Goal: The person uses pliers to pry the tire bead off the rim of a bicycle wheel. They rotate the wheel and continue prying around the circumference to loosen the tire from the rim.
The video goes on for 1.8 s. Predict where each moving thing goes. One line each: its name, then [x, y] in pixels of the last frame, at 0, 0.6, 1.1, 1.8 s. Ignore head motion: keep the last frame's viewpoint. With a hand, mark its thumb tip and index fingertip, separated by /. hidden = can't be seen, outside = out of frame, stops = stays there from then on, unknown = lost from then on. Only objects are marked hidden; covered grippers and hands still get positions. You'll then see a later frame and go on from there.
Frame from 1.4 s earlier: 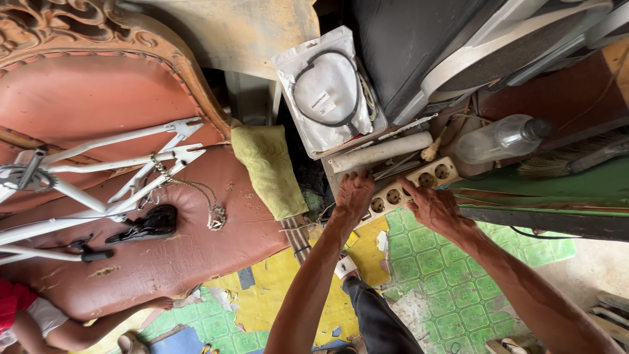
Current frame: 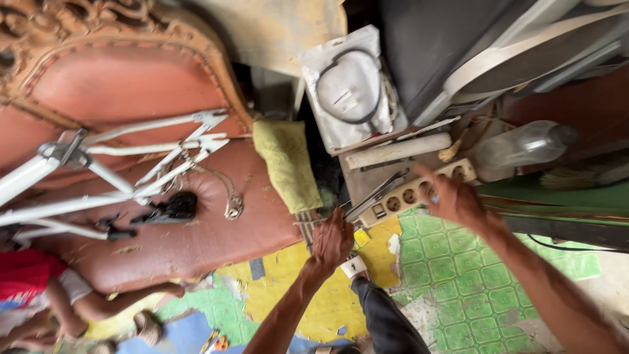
long metal tire levers: [374, 198] [311, 196] [313, 201] [294, 219]
off-white tube: [398, 150] [383, 160] [355, 207] [316, 203]
left hand: [348, 220]/[343, 220] [326, 220]/[319, 238] [326, 233]/[323, 242] [315, 245]/[317, 254]
right hand: [425, 194]/[423, 166] [409, 163]/[408, 153] [379, 206]/[363, 187] [407, 140]/[403, 130]

